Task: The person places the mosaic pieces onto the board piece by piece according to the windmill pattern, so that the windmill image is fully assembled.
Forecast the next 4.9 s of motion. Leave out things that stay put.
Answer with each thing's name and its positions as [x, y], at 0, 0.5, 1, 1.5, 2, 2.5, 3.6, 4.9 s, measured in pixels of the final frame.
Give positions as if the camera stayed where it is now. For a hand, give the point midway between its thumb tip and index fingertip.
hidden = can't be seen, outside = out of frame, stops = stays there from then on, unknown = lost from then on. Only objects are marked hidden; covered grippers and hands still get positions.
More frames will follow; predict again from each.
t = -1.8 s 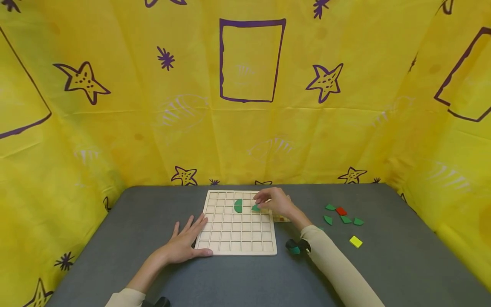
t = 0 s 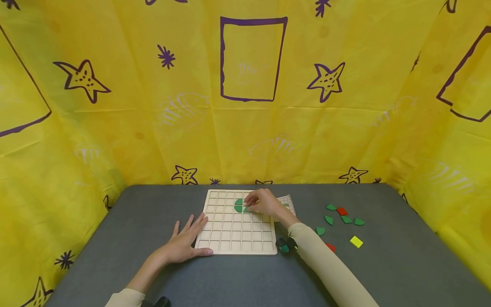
right hand: [243, 208] [243, 209] [244, 208] [258, 205] [271, 204] [285, 204] [315, 207] [344, 222]

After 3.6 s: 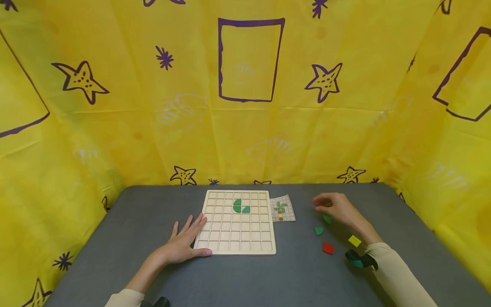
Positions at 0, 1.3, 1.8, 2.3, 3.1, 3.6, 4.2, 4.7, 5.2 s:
green quarter-circle mosaic piece: [344, 219] [344, 219] [340, 216] [339, 217] [330, 214] [323, 212] [306, 205] [293, 203] [281, 204]
right hand: [313, 206] [342, 221] [335, 219] [337, 216] [330, 211] [321, 208] [303, 201] [291, 201] [278, 202]

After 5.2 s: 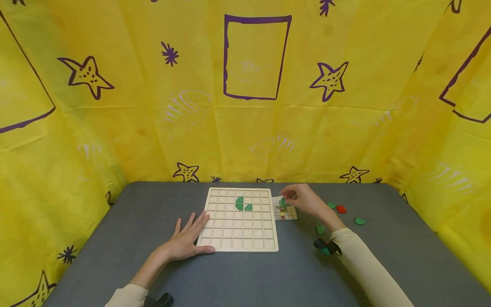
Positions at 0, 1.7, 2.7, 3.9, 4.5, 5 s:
green quarter-circle mosaic piece: [283, 203] [255, 207] stops
right hand: [280, 201] [252, 205] [254, 205] [290, 198] [311, 204] [314, 218]

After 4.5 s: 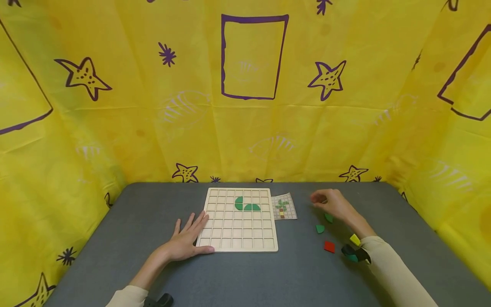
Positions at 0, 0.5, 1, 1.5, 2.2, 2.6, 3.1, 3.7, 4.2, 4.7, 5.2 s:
green quarter-circle mosaic piece: [320, 229] [320, 229] [320, 229] [320, 226] [321, 223] [320, 222] [310, 217] [298, 211] [287, 212] [275, 209] [265, 209]
right hand: [311, 204] [314, 217] [314, 227] [315, 229] [316, 225] [316, 223] [310, 215] [293, 212] [280, 209] [269, 206] [259, 207]

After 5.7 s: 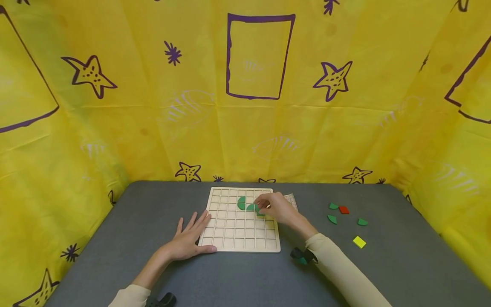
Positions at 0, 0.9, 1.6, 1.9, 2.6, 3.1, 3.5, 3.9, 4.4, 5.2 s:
green quarter-circle mosaic piece: [260, 212] [250, 214] stops
right hand: [254, 210] [244, 212] [244, 213] [244, 213] [245, 213] [250, 208] [258, 204] [276, 200] [299, 195] [325, 199]

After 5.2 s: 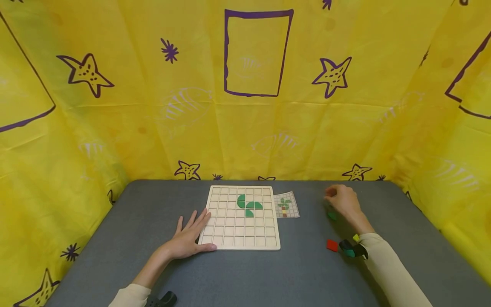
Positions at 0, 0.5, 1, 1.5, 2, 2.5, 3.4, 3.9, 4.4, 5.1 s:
green quarter-circle mosaic piece: hidden [331, 203] [330, 201] [327, 201] [324, 202] [322, 202] [312, 197] [305, 197] [291, 197] [271, 204]
right hand: [324, 196] [330, 201] [328, 202] [324, 201] [322, 199] [322, 196] [310, 194] [302, 195] [291, 196] [269, 201]

